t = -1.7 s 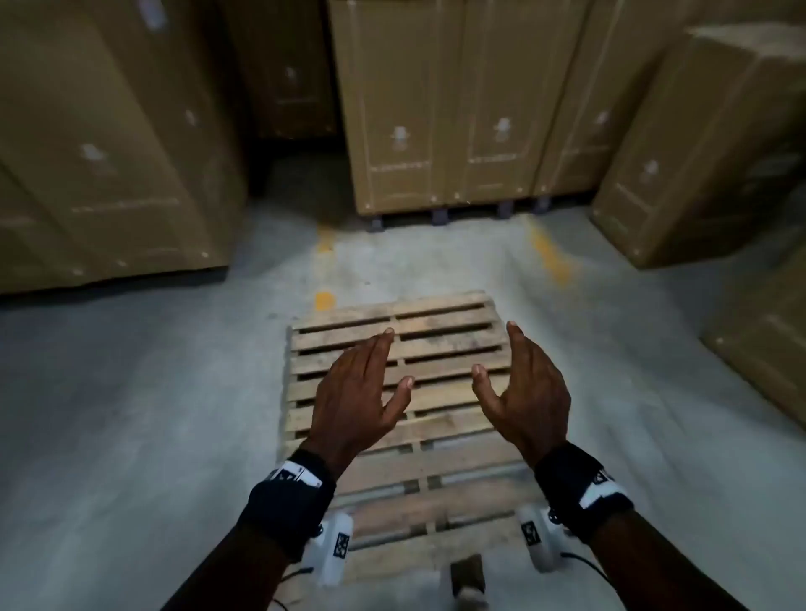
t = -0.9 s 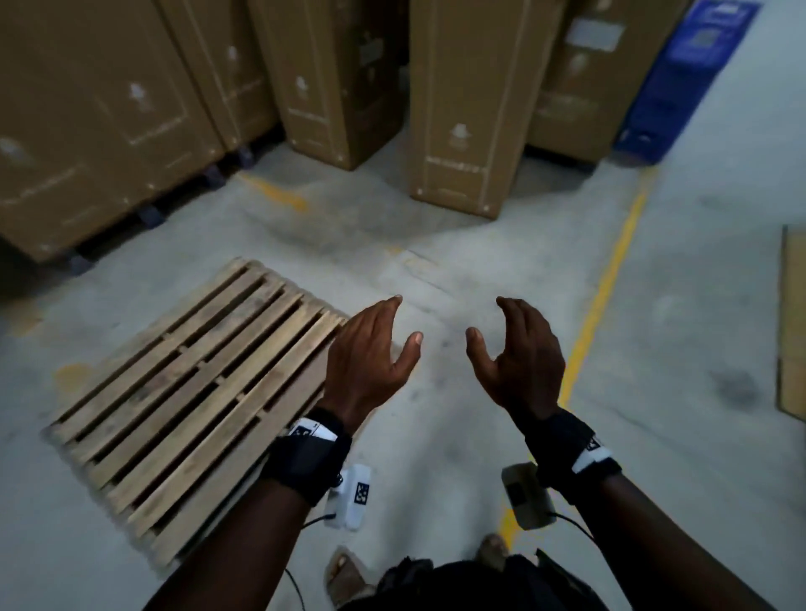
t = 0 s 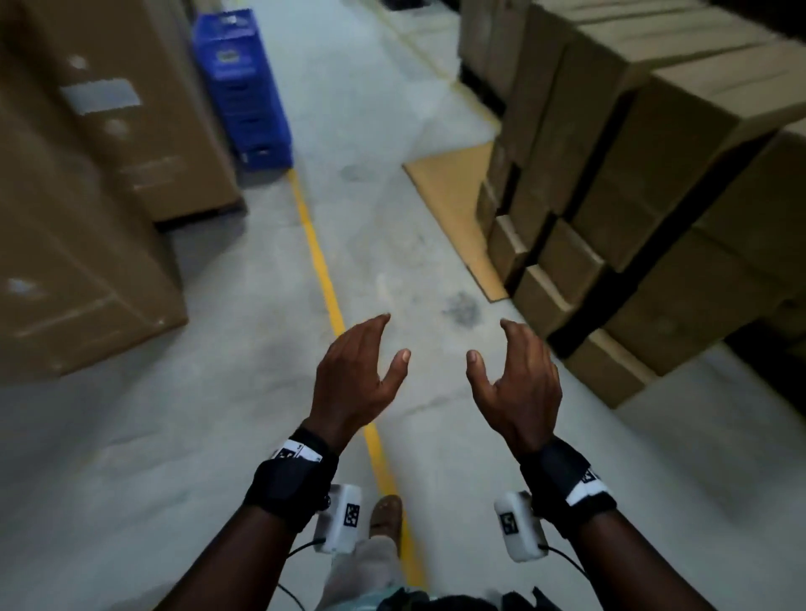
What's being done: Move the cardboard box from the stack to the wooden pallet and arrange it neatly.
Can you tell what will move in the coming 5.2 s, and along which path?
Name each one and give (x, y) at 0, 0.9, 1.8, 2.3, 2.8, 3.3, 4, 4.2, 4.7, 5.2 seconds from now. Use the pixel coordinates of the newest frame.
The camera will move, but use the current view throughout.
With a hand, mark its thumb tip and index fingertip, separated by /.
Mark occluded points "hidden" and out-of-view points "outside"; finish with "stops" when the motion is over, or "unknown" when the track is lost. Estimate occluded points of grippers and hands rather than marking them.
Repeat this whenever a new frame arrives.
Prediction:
brown taped cardboard box: (771, 195) (771, 195) outside outside outside outside outside outside outside outside
left hand: (403, 350)/(387, 320) (700, 168)/(700, 151) outside outside outside outside outside/(794, 259) outside outside/(750, 594) unknown
right hand: (476, 353)/(502, 327) (752, 186)/outside outside outside outside outside outside outside outside outside

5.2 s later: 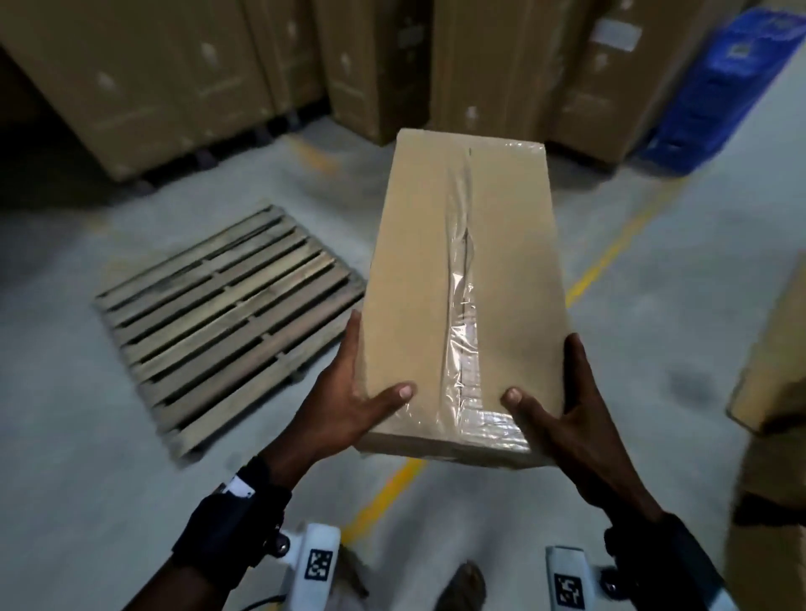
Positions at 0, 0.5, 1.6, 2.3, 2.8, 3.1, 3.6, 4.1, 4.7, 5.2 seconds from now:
brown taped cardboard box: (466, 296) (219, 295) (64, 216) (93, 255) (111, 273) (111, 278) (109, 277) (109, 277) (107, 284) (107, 284)
left hand: (408, 387)/(362, 307) (128, 382)/(63, 333) outside (52, 271)/(15, 269) (80, 295)/(53, 294) (83, 301)/(55, 300) (83, 303)/(57, 303) (83, 304)/(58, 304) (82, 301)/(58, 303) (33, 268)/(29, 267)

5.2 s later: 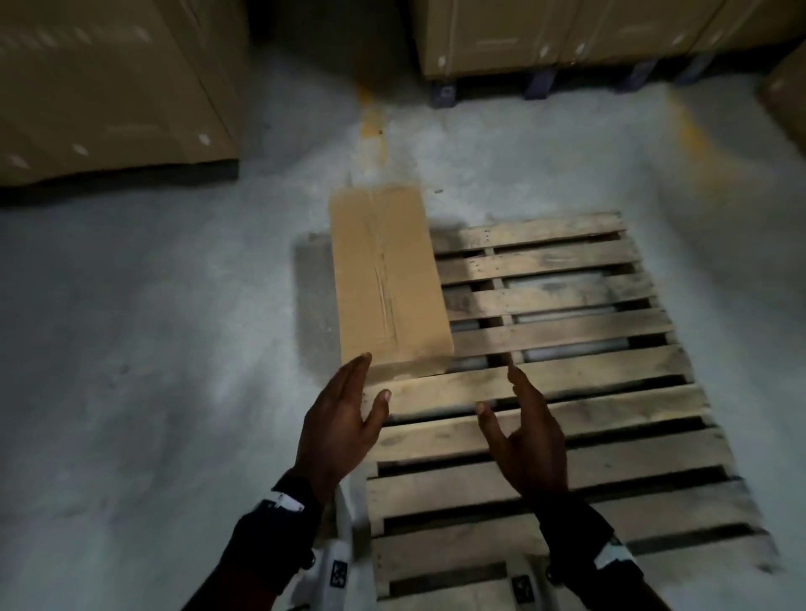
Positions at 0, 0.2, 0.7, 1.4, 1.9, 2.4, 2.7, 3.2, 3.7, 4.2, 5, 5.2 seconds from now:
left hand: (386, 394)/(369, 357) (488, 515)/(463, 461) unknown
right hand: (482, 407)/(509, 369) (615, 496)/(624, 454) unknown

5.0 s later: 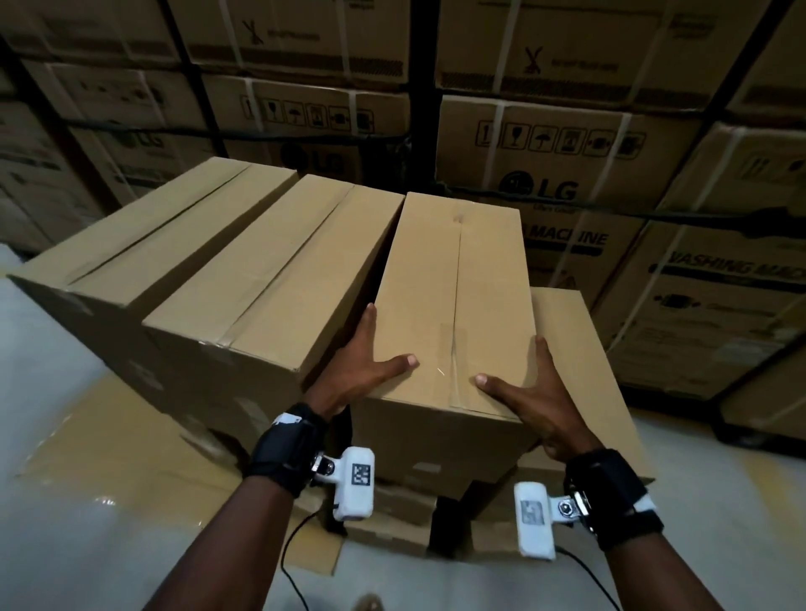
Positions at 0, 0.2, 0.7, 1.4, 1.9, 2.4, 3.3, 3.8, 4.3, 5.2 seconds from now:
brown taped cardboard box: (453, 315) (474, 320) (562, 411) outside hidden hidden hidden hidden hidden hidden
left hand: (416, 357)/(371, 303) (448, 380)/(392, 320) (638, 577)/(516, 498) unknown
right hand: (475, 379)/(535, 332) (520, 397)/(576, 339) (727, 561)/(722, 434) outside unknown

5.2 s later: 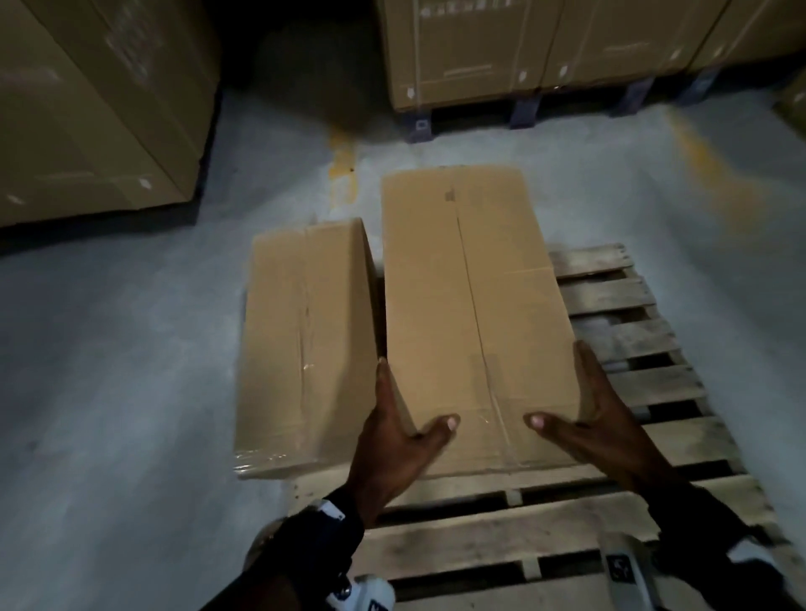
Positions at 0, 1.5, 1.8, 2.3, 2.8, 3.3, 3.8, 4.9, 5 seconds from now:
brown taped cardboard box: (476, 317) (439, 320) (438, 320) (431, 322) (431, 322) (431, 322) (431, 322) hidden hidden
left hand: (457, 421)/(377, 356) (410, 447)/(380, 385) (410, 447)/(380, 382) (454, 484)/(434, 437) unknown
right hand: (531, 421)/(582, 341) (481, 402)/(518, 347) (482, 403)/(521, 352) (549, 466)/(572, 430) unknown

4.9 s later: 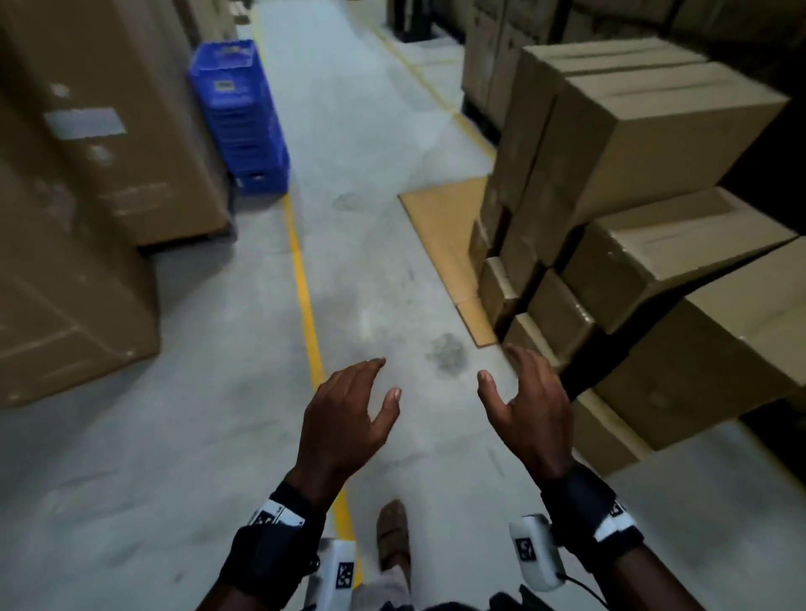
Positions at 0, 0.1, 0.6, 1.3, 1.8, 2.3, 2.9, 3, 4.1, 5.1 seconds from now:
brown taped cardboard box: (655, 132) (655, 132) (655, 132) (655, 132) (657, 137) (658, 138) (666, 143) (657, 153) (390, 235) outside
left hand: (392, 393)/(382, 365) (415, 342)/(406, 320) (512, 191)/(509, 180) (575, 85)/(576, 75) (598, 78)/(605, 68) (604, 78)/(609, 61) (615, 112)/(602, 83) (613, 121)/(596, 91) (418, 285)/(337, 267) outside
right hand: (486, 376)/(506, 352) (500, 335)/(522, 316) (567, 192)/(592, 187) (613, 93)/(652, 93) (619, 100)/(671, 110) (625, 97)/(679, 108) (661, 129)/(723, 128) (664, 139)/(725, 136) (475, 262)/(485, 203) outside

